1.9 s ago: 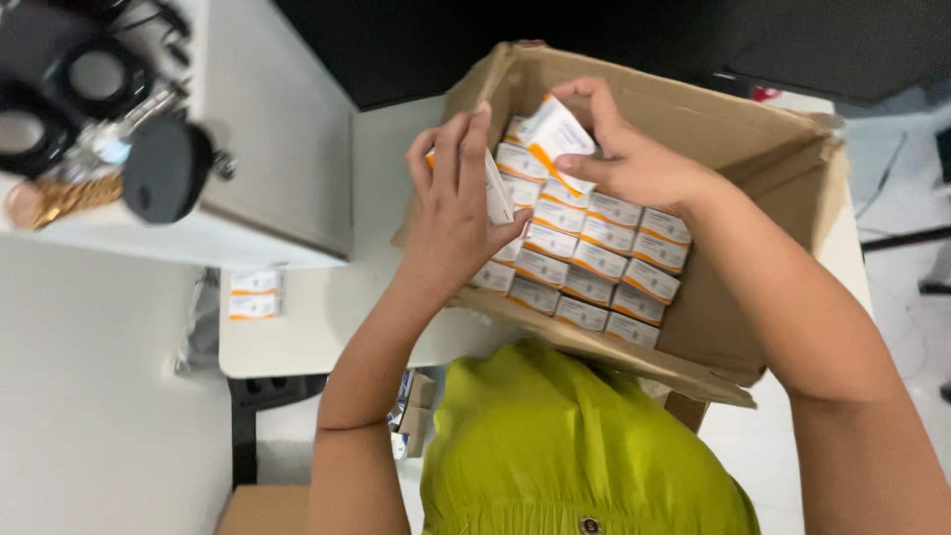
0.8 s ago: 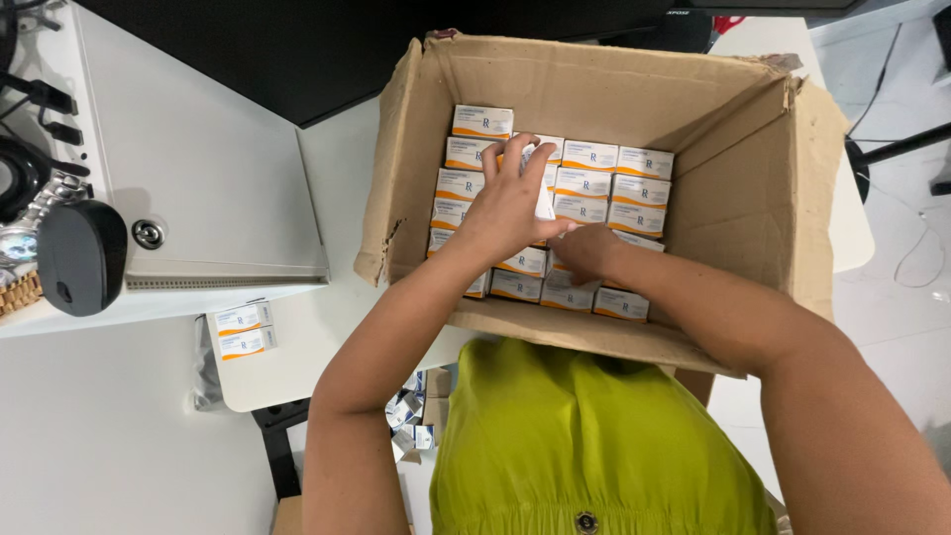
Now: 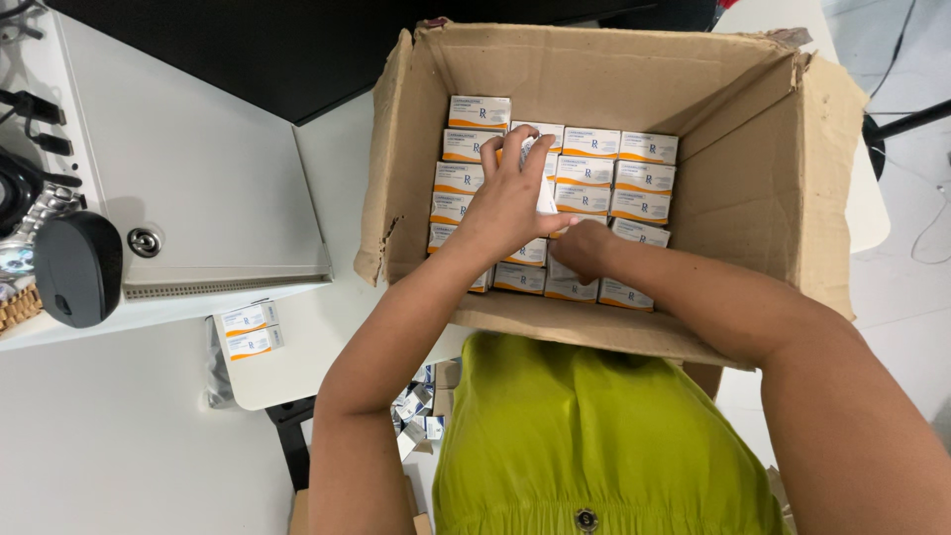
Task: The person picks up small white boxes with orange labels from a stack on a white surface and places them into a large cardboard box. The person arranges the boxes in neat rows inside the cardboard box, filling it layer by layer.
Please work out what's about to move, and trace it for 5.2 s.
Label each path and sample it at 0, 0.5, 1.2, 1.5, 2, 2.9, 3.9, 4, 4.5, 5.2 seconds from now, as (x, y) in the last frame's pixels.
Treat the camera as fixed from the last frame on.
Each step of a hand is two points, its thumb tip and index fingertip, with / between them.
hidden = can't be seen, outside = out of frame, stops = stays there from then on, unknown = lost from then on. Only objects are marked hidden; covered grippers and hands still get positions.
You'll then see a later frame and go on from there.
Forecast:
large cardboard box: (600, 193) (600, 193) (600, 193) (600, 193) (600, 193) (415, 243) (597, 189) stops
small white and orange box: (541, 178) (539, 174) (582, 236) (635, 276) (629, 265) stops
small white and orange box: (251, 343) (251, 343) (251, 343) (251, 343) (251, 343) (231, 349) (535, 259) (520, 282) (512, 274) (515, 276)
small white and orange box: (247, 320) (247, 320) (247, 320) (247, 320) (247, 320) (228, 334) (533, 131) (555, 128) (537, 132) (554, 220)
left hand: (573, 229)/(547, 139) (551, 222)/(539, 128) (574, 167)/(531, 97) (571, 167)/(535, 105) (568, 166)/(541, 111) (269, 330)/(199, 346) (583, 190)/(522, 43) (597, 174)/(563, 34) (571, 188)/(559, 72) (563, 194)/(506, 72)
right hand: (588, 281)/(571, 258) (565, 228)/(549, 215) (583, 247)/(580, 211) (635, 297)/(622, 272) (607, 242)/(611, 227) (322, 364)/(314, 339) (537, 266)/(519, 241) (529, 286)/(504, 256) (504, 256)/(491, 243) (559, 217)/(547, 213)

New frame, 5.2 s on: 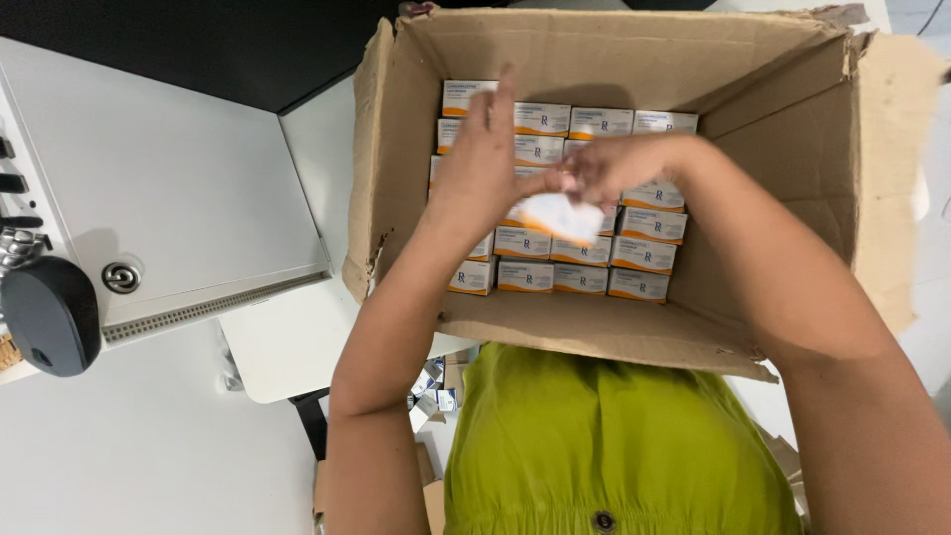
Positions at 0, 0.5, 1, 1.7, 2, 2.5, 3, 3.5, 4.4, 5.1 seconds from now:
small white and orange box: (563, 218) (585, 281) (578, 274) (585, 282) stops
small white and orange box: hidden hidden hidden hidden hidden hidden hidden hidden (494, 138) (534, 121)
left hand: (572, 195)/(503, 61) (563, 157)/(497, 51) (560, 154)/(496, 54) (558, 147)/(491, 59) (512, 128)/(461, 72) (478, 121)/(449, 79) (494, 115)/(461, 68) (501, 121)/(469, 73) (501, 177)/(469, 131) (480, 174)/(486, 151)
right hand: (569, 213)/(556, 206) (589, 281)/(592, 267) (577, 274)/(571, 259) (586, 271)/(593, 266) (543, 226)/(542, 221) (499, 129)/(485, 106) (650, 233)/(634, 206) (655, 234)/(649, 234) (526, 162)/(523, 111) (550, 140)/(549, 107)

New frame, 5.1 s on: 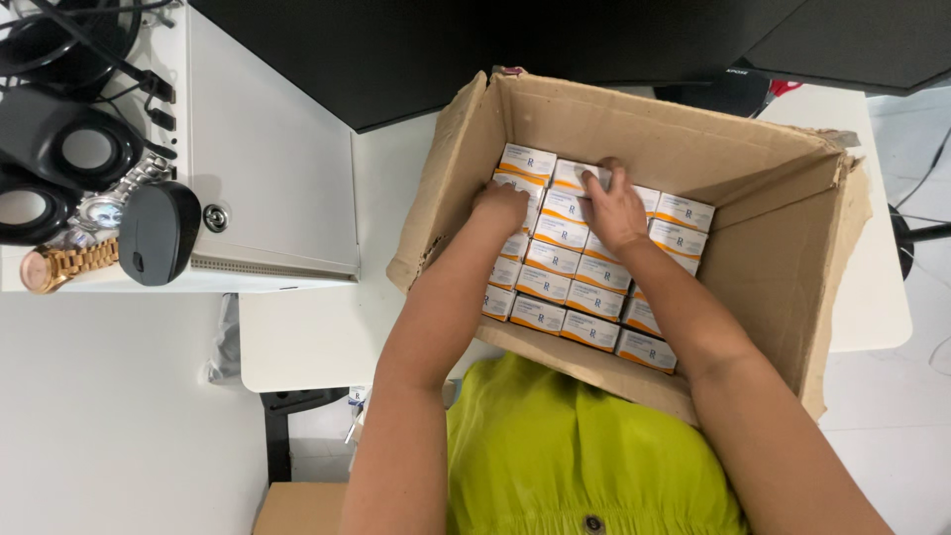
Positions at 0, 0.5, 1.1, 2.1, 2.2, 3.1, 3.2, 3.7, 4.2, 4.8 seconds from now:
small white and orange box: hidden (547, 228) (563, 212) (567, 205) stops
small white and orange box: hidden hidden hidden (516, 241) (517, 242) (557, 229) stops
small white and orange box: hidden hidden hidden hidden hidden (514, 270) (521, 265) (567, 259) (550, 257) (550, 257)
left hand: (514, 217)/(523, 199) (510, 204)/(528, 172) (512, 203)/(516, 182) (508, 203)/(510, 189) stops
right hand: (584, 201)/(589, 174) (542, 228)/(555, 216) (580, 257)/(579, 211) (510, 252)/(522, 225) (512, 262)/(513, 223) (539, 252)/(542, 217) (519, 289)/(505, 249) (588, 285)/(568, 247) (594, 197)/(612, 189) (474, 316)/(463, 294)

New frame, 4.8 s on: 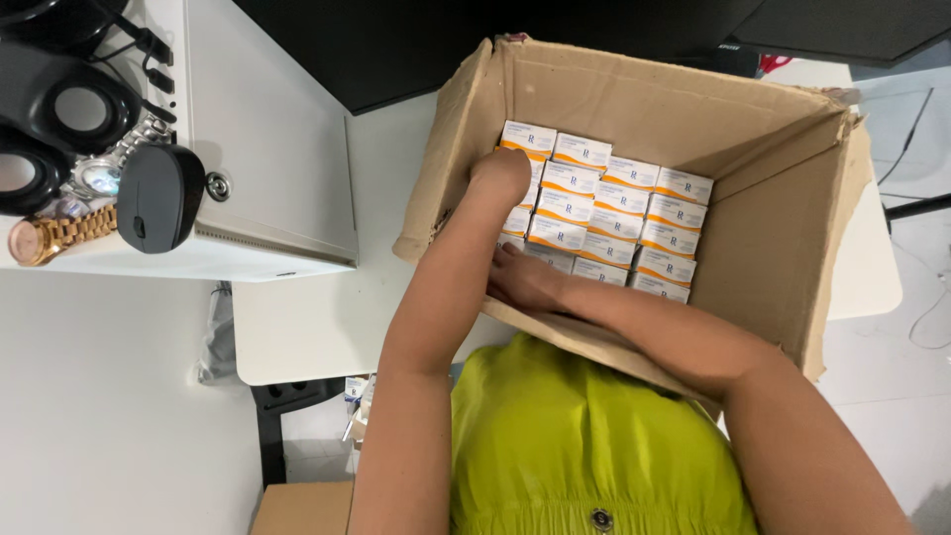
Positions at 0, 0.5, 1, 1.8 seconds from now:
left hand: (510, 174)/(511, 172) (512, 175)/(514, 166) (517, 172)/(519, 161) (428, 194)/(425, 147)
right hand: (479, 292)/(466, 271) (562, 296)/(525, 261) (539, 248)/(528, 237) (776, 219)/(780, 201)

